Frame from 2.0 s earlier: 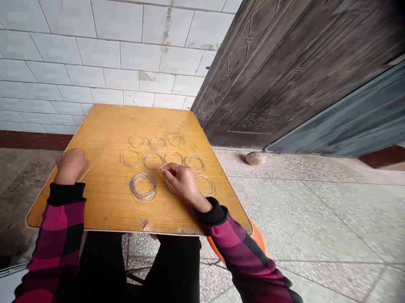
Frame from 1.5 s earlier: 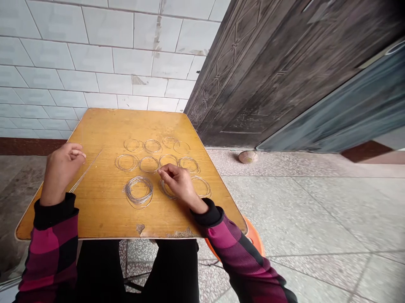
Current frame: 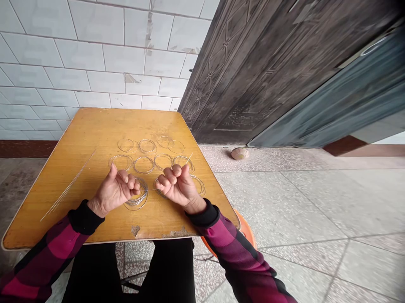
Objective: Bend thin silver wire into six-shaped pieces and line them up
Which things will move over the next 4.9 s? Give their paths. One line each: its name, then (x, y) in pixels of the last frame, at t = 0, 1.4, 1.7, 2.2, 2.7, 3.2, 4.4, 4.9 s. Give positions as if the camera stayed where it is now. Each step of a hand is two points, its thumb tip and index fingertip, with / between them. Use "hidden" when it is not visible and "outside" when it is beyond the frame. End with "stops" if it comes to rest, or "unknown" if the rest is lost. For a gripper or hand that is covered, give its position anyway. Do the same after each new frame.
thin silver wire: (154, 183) (144, 206) (146, 215) (148, 222) (149, 209) (149, 207) (147, 190) (145, 188)
left hand: (115, 158)/(123, 181) (139, 194)/(132, 205) (143, 199)/(136, 212) (147, 209)/(141, 219) (144, 193)/(142, 200) (146, 190)/(138, 199) (138, 174)/(153, 190) (138, 170)/(153, 188)
right hand: (182, 155)/(170, 176) (151, 198)/(150, 202) (150, 207)/(148, 211) (149, 215)/(146, 218) (147, 195)/(141, 191) (147, 192)/(150, 197) (149, 184)/(146, 186) (150, 181)/(148, 184)

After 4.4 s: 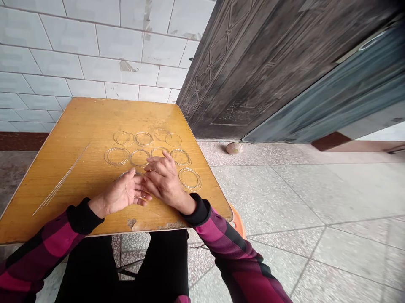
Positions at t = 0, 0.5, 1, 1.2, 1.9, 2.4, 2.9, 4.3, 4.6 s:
thin silver wire: (143, 183) (142, 181) (137, 179) (140, 178) (140, 179) (133, 180) (133, 181) (136, 177) (137, 181)
left hand: (134, 167)/(149, 184) (134, 163)/(149, 181) (140, 186)/(137, 158) (148, 196)/(145, 163) (148, 190)/(142, 162) (142, 194)/(138, 162) (142, 196)/(140, 164) (144, 186)/(142, 159) (147, 195)/(142, 161)
right hand: (146, 178)/(142, 179) (146, 174)/(144, 177) (149, 169)/(149, 175) (148, 171)/(147, 175) (146, 173)/(145, 177) (144, 174)/(145, 177) (141, 179)/(144, 181) (143, 170)/(144, 176) (147, 174)/(147, 177)

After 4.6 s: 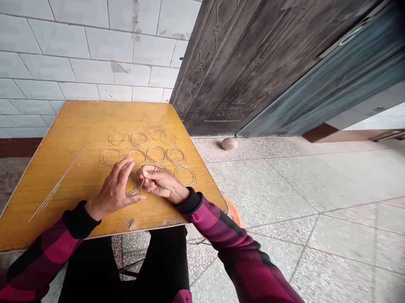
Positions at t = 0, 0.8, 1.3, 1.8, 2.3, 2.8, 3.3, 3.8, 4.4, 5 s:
left hand: (144, 194)/(136, 161) (132, 180)/(135, 181) (130, 175)/(132, 182) (126, 170)/(126, 176) (127, 166)/(136, 170) (125, 163)/(144, 182) (125, 163)/(144, 186) (123, 161)/(143, 174) (124, 163)/(129, 171) (117, 159)/(118, 165)
right hand: (142, 173)/(142, 176) (135, 182)/(139, 187) (133, 177)/(136, 183) (135, 177)/(134, 167) (140, 172)/(138, 175) (140, 173)/(139, 175) (139, 173)/(139, 177) (141, 169)/(141, 173) (147, 162)/(148, 166) (146, 173)/(140, 171)

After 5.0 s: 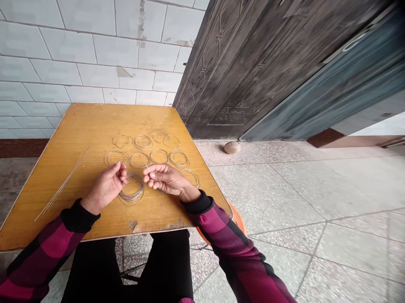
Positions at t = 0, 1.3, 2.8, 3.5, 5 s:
thin silver wire: (134, 179) (140, 176) (144, 177) (135, 184) (133, 188)
left hand: (122, 162)/(123, 168) (128, 169)/(126, 171) (133, 174)/(131, 180) (133, 177)/(131, 183) (133, 179)/(137, 181)
right hand: (151, 176)/(144, 173) (137, 207)/(144, 153) (135, 199)/(145, 154) (143, 168)/(146, 179) (145, 182)/(140, 179)

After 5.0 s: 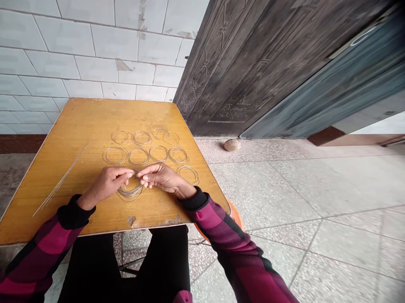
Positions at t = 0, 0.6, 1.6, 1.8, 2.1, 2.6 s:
left hand: (132, 175)/(136, 177) (134, 179)/(138, 184) (137, 179)/(135, 163) (136, 179)/(136, 163) (137, 181)/(137, 163) (132, 171)/(134, 174)
right hand: (144, 178)/(138, 175) (141, 182)/(136, 184) (140, 170)/(138, 170) stops

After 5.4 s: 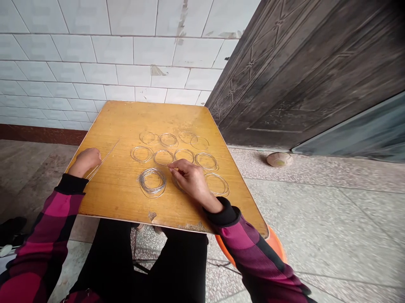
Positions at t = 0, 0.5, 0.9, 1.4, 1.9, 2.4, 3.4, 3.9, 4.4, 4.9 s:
thin silver wire: hidden (95, 151) (141, 163) (162, 163) (176, 167) (171, 171) (168, 190) (170, 195) (173, 191) (175, 196)
right hand: (172, 169)/(168, 168) (172, 169)/(167, 168) (172, 169)/(166, 161) (174, 184)/(169, 177) (218, 158)/(203, 166) (203, 161)/(195, 177) (174, 182)/(166, 176) (176, 184)/(165, 179) (177, 179)/(169, 177) (178, 179)/(168, 182)

